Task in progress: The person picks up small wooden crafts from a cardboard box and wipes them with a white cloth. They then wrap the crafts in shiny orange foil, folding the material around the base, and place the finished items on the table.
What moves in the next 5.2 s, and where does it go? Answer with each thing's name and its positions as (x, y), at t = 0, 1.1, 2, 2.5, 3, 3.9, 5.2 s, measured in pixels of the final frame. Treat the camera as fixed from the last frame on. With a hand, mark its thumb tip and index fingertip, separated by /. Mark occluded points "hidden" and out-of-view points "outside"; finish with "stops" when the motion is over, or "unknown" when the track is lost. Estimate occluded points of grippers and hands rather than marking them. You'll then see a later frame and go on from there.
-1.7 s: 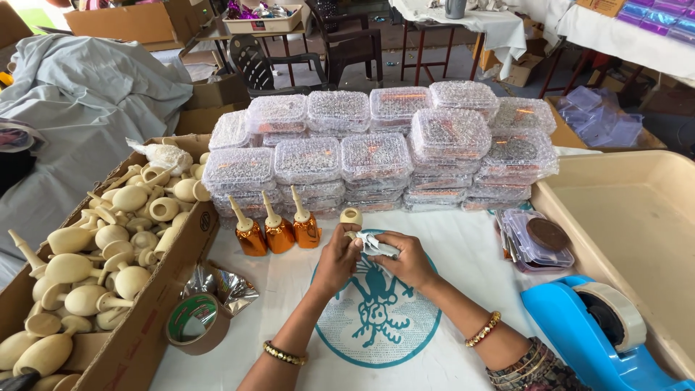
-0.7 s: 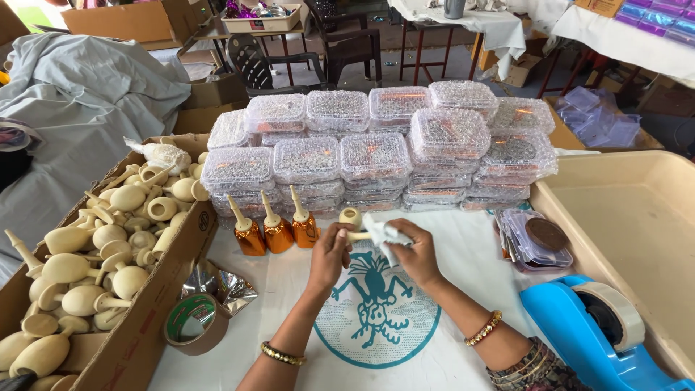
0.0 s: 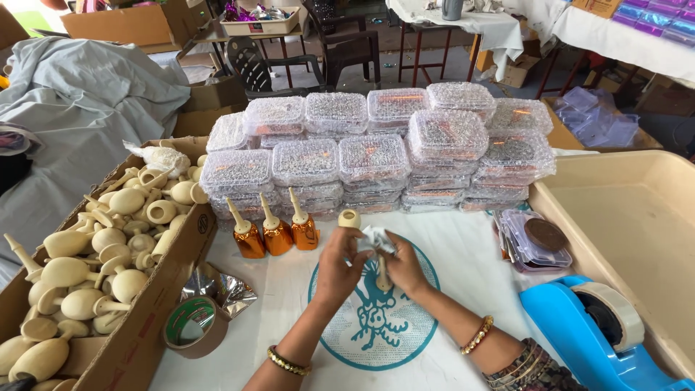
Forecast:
white wiping cloth: (375, 239) (369, 238) (364, 256) (365, 257) (369, 256) (368, 258) (381, 239)
pointed wooden craft top: (383, 275) (354, 244) (357, 248) (355, 248) (357, 249) (352, 243) (370, 252)
left hand: (370, 252)/(357, 234) (357, 246)/(358, 239) (361, 247)/(348, 246) (358, 246)/(349, 246) (357, 250)/(352, 247) (350, 242)/(345, 243) (370, 255)/(364, 244)
right hand: (375, 246)/(369, 236) (377, 247)/(374, 226) (376, 263)/(359, 231) (375, 262)/(358, 229) (374, 267)/(362, 230) (372, 268)/(359, 241) (378, 250)/(371, 229)

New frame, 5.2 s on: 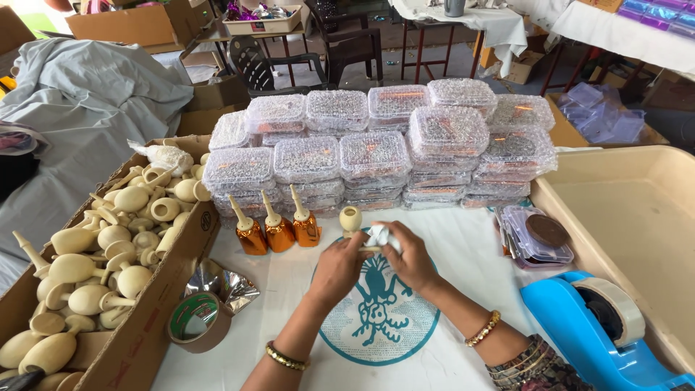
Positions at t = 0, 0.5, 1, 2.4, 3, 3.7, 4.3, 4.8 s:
white wiping cloth: (380, 236) (382, 244) (375, 235) (376, 231) (364, 248) (390, 241) (422, 221) (422, 221)
pointed wooden craft top: (369, 249) (373, 231) (366, 244) (346, 235) (351, 235) (350, 259) (337, 259) (350, 258)
brown tape roll with green core: (199, 321) (199, 321) (199, 321) (199, 321) (199, 321) (199, 321) (199, 321) (199, 302)
left hand: (370, 252)/(364, 241) (361, 242)/(361, 240) (371, 249)/(367, 231) (353, 242)/(341, 215) (355, 240)/(351, 231) (333, 261)/(336, 261) (246, 282)/(241, 265) (236, 312)/(218, 280)
right hand: (378, 247)/(371, 226) (388, 231)/(382, 221) (366, 252)/(362, 242) (384, 245)/(377, 216) (379, 260)/(372, 246) (398, 247)/(380, 225) (353, 273)/(334, 265) (251, 275)/(244, 256)

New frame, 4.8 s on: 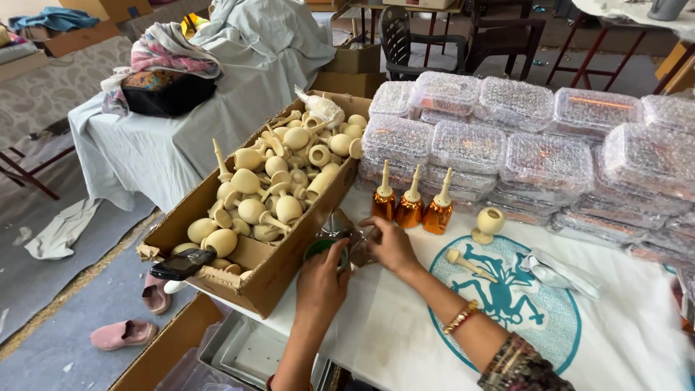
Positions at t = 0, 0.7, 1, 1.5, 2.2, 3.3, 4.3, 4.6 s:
orange and silver foil sheet: (350, 237) (439, 272) (389, 258) (356, 280) (365, 268) (524, 251) (529, 265) (526, 259)
orange and silver foil sheet: hidden hidden (428, 290) (397, 270) (363, 280) stops
brown tape roll with green core: (324, 253) (334, 263) (334, 263) (334, 263) (330, 245) (344, 274) stops
left hand: (351, 275)/(345, 240) (434, 287)/(430, 257) (370, 254)/(368, 250) (344, 294)/(348, 287) (340, 284)/(349, 277) (492, 240)/(492, 245) (487, 248)/(495, 211) (504, 248)/(506, 219)
right hand: (364, 245)/(362, 225) (428, 263)/(434, 240) (423, 274)/(428, 256) (407, 277)/(406, 262) (356, 280)/(357, 268) (520, 260)/(516, 249) (522, 252)/(524, 248) (515, 244)/(521, 240)

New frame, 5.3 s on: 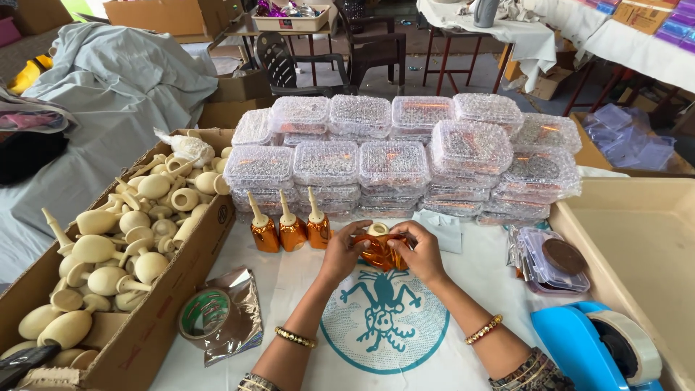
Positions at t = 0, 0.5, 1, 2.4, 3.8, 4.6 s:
orange and silver foil sheet: (379, 251) (379, 252) (381, 250) (385, 255) (389, 264) (384, 257)
left hand: (369, 243)/(369, 222) (384, 265)/(375, 224) (369, 252)/(372, 226) (362, 254)/(367, 231) (362, 272)/(360, 246) (360, 253)/(363, 254)
right hand: (389, 241)/(391, 234) (388, 245)/(388, 233) (390, 247)/(388, 229) (387, 252)/(385, 230) (404, 249)/(399, 236) (401, 252)/(399, 239)

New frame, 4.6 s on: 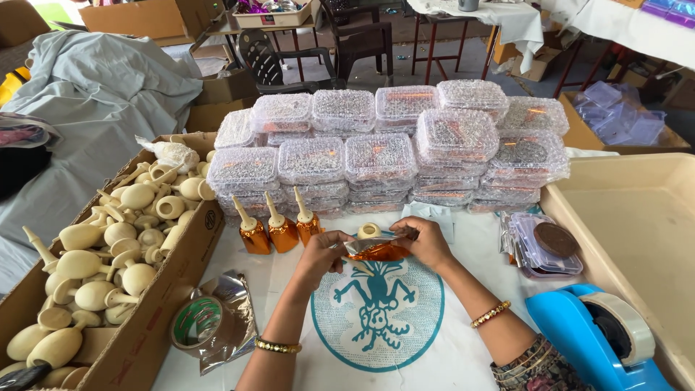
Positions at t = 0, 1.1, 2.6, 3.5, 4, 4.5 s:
left hand: (352, 247)/(355, 247) (354, 250)/(358, 247) (354, 251)/(355, 247) (366, 264)/(358, 262) (350, 252)/(348, 238) (354, 246)/(351, 238)
right hand: (394, 242)/(391, 230) (398, 245)/(391, 218) (389, 234)/(392, 235) (392, 229)/(393, 230) (394, 226)/(394, 224) (393, 237)/(391, 218)

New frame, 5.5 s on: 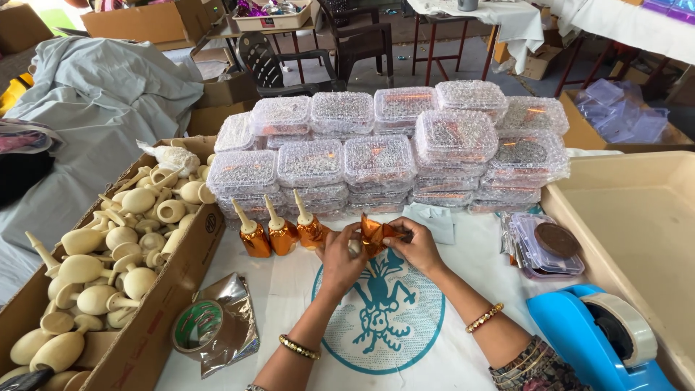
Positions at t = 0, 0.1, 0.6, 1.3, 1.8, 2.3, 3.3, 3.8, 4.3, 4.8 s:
wooden goblet-shaped craft base: hidden hidden (372, 229) (376, 230) (376, 233) (376, 232) (404, 212) (406, 215) (418, 202) (411, 205)
orange and silver foil sheet: (376, 235) (376, 236) (380, 238) (380, 241) (378, 244) (376, 242) (396, 229) (398, 228) (411, 215) (399, 225)
left hand: (361, 249)/(360, 228) (371, 256)/(359, 224) (379, 248)/(365, 226) (382, 250)/(369, 226) (384, 254)/(374, 225) (387, 256)/(374, 227) (369, 241)/(370, 220) (367, 242)/(367, 237) (369, 238)/(365, 234) (376, 235)/(379, 237)
right hand: (384, 241)/(386, 230) (382, 242)/(385, 232) (392, 237)/(395, 233) (389, 237)/(390, 233) (385, 248)/(390, 204) (385, 251)/(383, 228) (396, 232)/(394, 213) (400, 228)/(396, 215) (417, 213)/(411, 204) (397, 226)/(398, 210)

